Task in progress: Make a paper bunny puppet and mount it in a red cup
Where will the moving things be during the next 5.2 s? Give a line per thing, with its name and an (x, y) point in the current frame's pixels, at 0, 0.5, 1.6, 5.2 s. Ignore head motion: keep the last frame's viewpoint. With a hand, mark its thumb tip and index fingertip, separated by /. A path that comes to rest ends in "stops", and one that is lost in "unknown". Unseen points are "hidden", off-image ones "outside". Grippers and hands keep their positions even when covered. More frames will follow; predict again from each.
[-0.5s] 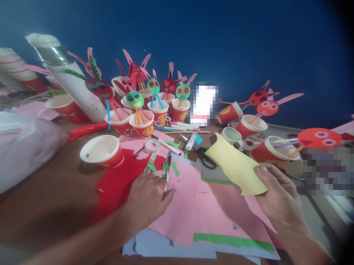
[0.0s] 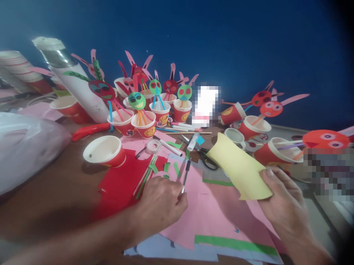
yellow paper sheet: (239, 166) hidden (185, 155) hidden
black-handled scissors: (205, 156) (205, 156) hidden (216, 149)
black pen: (185, 177) (197, 169) stops
left hand: (179, 192)/(174, 202) (183, 182)/(183, 199) (167, 161)/(179, 167) unknown

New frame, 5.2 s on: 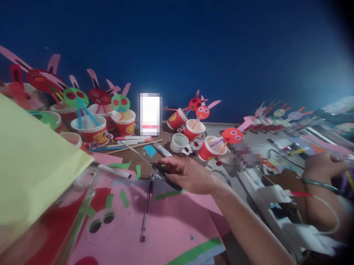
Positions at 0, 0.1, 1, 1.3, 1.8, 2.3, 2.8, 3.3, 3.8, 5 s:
yellow paper sheet: hidden hidden (49, 163) (62, 163) (69, 176) (67, 183) (69, 182) (73, 183) (82, 180) (96, 185)
black-handled scissors: (158, 169) (155, 171) (135, 232) (133, 229) (129, 227) (127, 239) (129, 231) (124, 235) (123, 232) (126, 231)
right hand: (164, 177)/(154, 164) (161, 194)/(150, 166) outside/(135, 242) outside/(131, 244) outside/(129, 245) outside/(121, 242) outside/(124, 228) outside/(123, 248) outside/(123, 247) outside/(129, 251)

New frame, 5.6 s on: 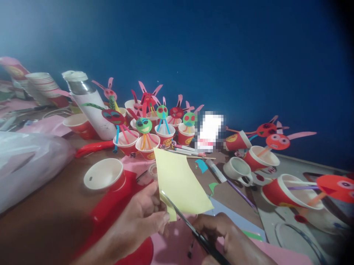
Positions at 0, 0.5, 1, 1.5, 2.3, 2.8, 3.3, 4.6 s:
yellow paper sheet: (180, 182) (178, 188) (177, 185) (177, 188) (172, 191) (174, 190) (178, 185) (179, 190)
black-handled scissors: (195, 231) (194, 232) (197, 236) (194, 236) (198, 240) (202, 241) (206, 242) (198, 243)
left hand: (172, 217)/(177, 195) (174, 220)/(178, 194) (175, 223)/(179, 209) (172, 227)/(181, 198) (166, 195)/(174, 194) (172, 201)/(172, 214) (164, 195)/(161, 219) (170, 230)/(181, 213)
right hand: outside/(194, 248) outside/(190, 250) outside/(194, 251) outside/(195, 253) outside/(197, 254) outside/(202, 257) outside/(205, 260) outside/(198, 263)

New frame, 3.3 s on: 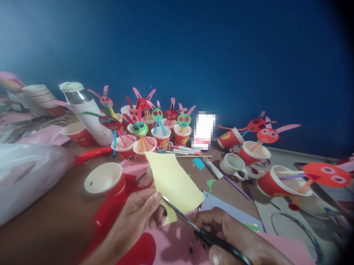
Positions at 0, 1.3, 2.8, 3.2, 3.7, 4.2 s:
yellow paper sheet: (174, 183) (176, 187) (159, 173) (148, 175) (150, 176) (156, 175)
black-handled scissors: (202, 233) (196, 236) (205, 226) (195, 228) stops
left hand: (161, 193)/(160, 216) (168, 225)/(179, 209) (161, 197)/(162, 194) (159, 194)/(159, 191) (163, 195)/(162, 188) (164, 196)/(164, 193)
right hand: outside/(203, 251) outside/(197, 255) outside/(204, 235) (195, 264)/(194, 247) outside/(192, 247) (194, 264)/(191, 243)

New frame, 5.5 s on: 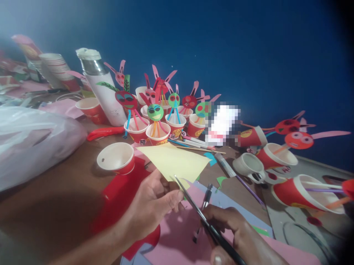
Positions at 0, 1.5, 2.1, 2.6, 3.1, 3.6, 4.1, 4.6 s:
yellow paper sheet: (175, 163) (175, 164) (173, 162) (172, 162) (180, 167) (191, 181) (182, 171) (224, 175)
black-handled scissors: (207, 223) (202, 218) (202, 219) (205, 221) (252, 190) (250, 195) (254, 193) outside
small yellow paper cutout: (183, 184) (178, 182) (178, 181) hidden hidden hidden (229, 199) outside
left hand: (186, 191)/(182, 184) (184, 191)/(180, 179) (183, 191)/(180, 179) (166, 170)/(169, 186) (186, 186)/(193, 218) (205, 194)/(209, 233) (198, 183)/(198, 226) (251, 198)/(248, 232)
right hand: (206, 255)/(197, 223) (197, 247)/(195, 231) (196, 253)/(195, 235) (213, 253)/(204, 236) (233, 211)/(224, 183) (225, 213)/(228, 187) (232, 206)/(236, 188) (351, 217)/outside

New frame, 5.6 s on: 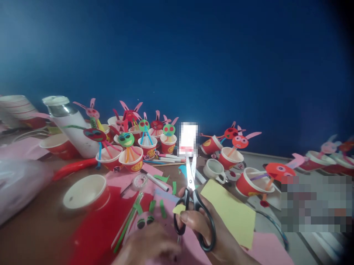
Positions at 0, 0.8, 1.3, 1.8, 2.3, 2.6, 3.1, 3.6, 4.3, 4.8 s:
black-handled scissors: (191, 191) (171, 201) (177, 200) (177, 199) (170, 212) (165, 220) (164, 224) (165, 225) (163, 223) (177, 204)
small yellow paper cutout: (179, 209) (159, 214) (159, 214) (161, 215) (160, 216) (149, 210) (149, 209) (148, 214) (149, 212) (158, 219)
left hand: (178, 242)/(172, 249) (157, 214)/(156, 216) (161, 214)/(159, 219) (156, 214)/(157, 217) (159, 210)/(155, 219) (149, 205)/(146, 212) (149, 208)/(146, 215) (149, 209)/(144, 216) (148, 209)/(145, 216) (160, 212)/(155, 224)
right hand: (183, 210)/(180, 194) (163, 219)/(164, 212) (158, 221)/(168, 200) (164, 220)/(168, 200) unknown

